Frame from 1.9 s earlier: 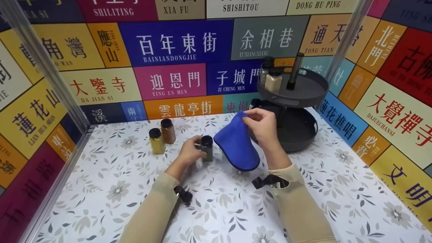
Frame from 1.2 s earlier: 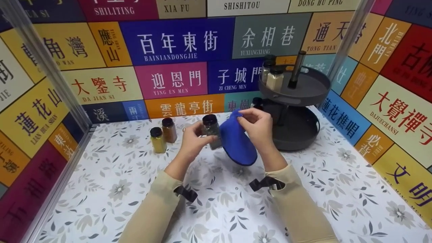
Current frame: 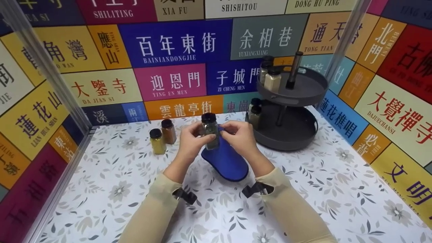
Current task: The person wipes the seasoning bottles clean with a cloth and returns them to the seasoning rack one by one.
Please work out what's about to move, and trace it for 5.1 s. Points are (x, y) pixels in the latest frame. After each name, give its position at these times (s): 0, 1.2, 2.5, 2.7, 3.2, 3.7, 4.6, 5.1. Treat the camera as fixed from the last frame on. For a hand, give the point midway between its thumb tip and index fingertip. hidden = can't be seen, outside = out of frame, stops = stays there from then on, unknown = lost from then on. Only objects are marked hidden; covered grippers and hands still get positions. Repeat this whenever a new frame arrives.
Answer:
green herb seasoning bottle with black cap: (211, 132) (206, 128) (207, 128) (214, 136) (208, 140) (204, 148) (203, 150) (208, 131)
blue cloth with black edge: (226, 158) (221, 159) (221, 162) (231, 156) (231, 144) (236, 141) (234, 143) (228, 150)
left hand: (217, 126) (212, 121) (213, 122) (221, 131) (213, 137) (209, 145) (209, 146) (215, 126)
right hand: (224, 126) (221, 130) (222, 130) (227, 123) (238, 114) (246, 110) (242, 112) (230, 119)

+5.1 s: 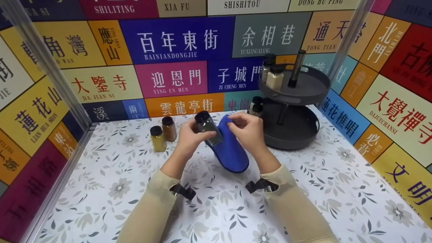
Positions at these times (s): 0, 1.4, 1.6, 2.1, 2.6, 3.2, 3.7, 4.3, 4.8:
green herb seasoning bottle with black cap: (209, 129) (205, 124) (204, 123) (219, 134) (206, 124) (216, 131) (214, 130) (211, 128) (213, 131)
blue cloth with black edge: (229, 148) (220, 155) (220, 160) (235, 151) (218, 158) (231, 154) (228, 148) (227, 154) (227, 149)
left hand: (217, 123) (210, 118) (210, 117) (226, 129) (212, 117) (223, 126) (220, 123) (217, 121) (218, 125)
right hand: (232, 117) (222, 129) (222, 130) (232, 116) (222, 129) (229, 120) (227, 120) stops

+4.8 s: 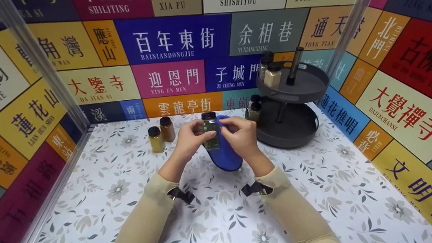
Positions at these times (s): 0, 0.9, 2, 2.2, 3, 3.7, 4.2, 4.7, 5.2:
green herb seasoning bottle with black cap: (211, 131) (204, 139) (206, 148) (208, 148) (205, 127) (211, 130) (212, 132) (202, 125) (217, 135)
blue cloth with black edge: (225, 149) (240, 142) (236, 144) (237, 144) (222, 151) (228, 153) (229, 153) (220, 158) (233, 151)
left hand: (216, 125) (207, 135) (207, 144) (210, 146) (210, 123) (216, 123) (217, 125) (207, 118) (221, 128)
right hand: (223, 120) (243, 112) (241, 113) (240, 114) (220, 125) (225, 122) (225, 120) (220, 130) (228, 118)

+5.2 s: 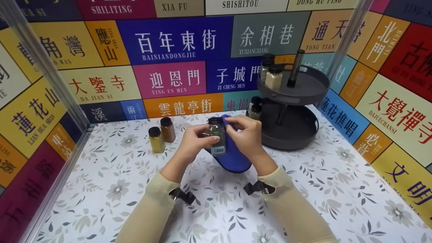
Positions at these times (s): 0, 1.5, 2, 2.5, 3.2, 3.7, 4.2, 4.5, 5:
green herb seasoning bottle with black cap: (217, 136) (218, 139) (210, 130) (211, 133) (202, 125) (203, 126) (202, 124) (203, 125) (198, 123)
blue cloth with black edge: (234, 152) (231, 155) (227, 154) (229, 155) (219, 156) (216, 154) (222, 157) (220, 152) (218, 156)
left hand: (222, 129) (222, 136) (214, 123) (216, 127) (207, 118) (206, 118) (204, 118) (205, 118) (200, 117)
right hand: (229, 119) (230, 119) (223, 126) (224, 124) (221, 127) (224, 122) stops

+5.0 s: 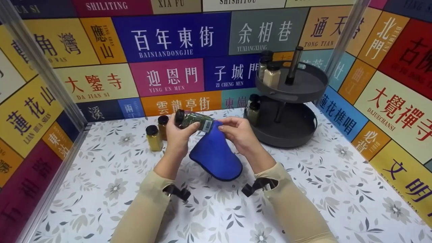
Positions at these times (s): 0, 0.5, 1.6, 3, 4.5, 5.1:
green herb seasoning bottle with black cap: (195, 122) (199, 123) (199, 123) (194, 122) (207, 125) (235, 119)
blue cloth with black edge: (216, 154) (217, 152) (213, 153) (212, 149) (234, 148) (234, 148)
left hand: (198, 115) (201, 116) (201, 116) (197, 118) (212, 123) (240, 116)
right hand: (223, 122) (220, 123) (219, 122) (224, 121) (263, 126) (278, 134)

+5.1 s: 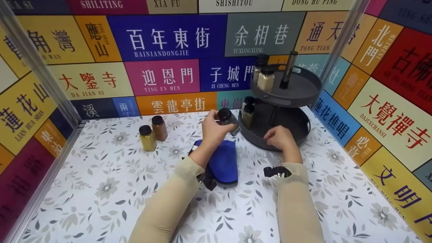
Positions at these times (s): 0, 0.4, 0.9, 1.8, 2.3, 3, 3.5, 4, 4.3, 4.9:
green herb seasoning bottle with black cap: (228, 122) (239, 119) (254, 121) (261, 126) stops
blue cloth with black edge: (223, 161) (223, 161) (223, 161) (223, 161) (223, 161) (209, 164) (206, 159) (205, 157) (199, 156) (192, 153)
left hand: (233, 119) (245, 117) (258, 118) (253, 127) (205, 122) (141, 117) (138, 123) (146, 127) (150, 128) (154, 135)
right hand: (271, 138) (270, 138) (270, 138) (268, 138) (257, 129) (232, 144) (230, 132) (231, 126) stops

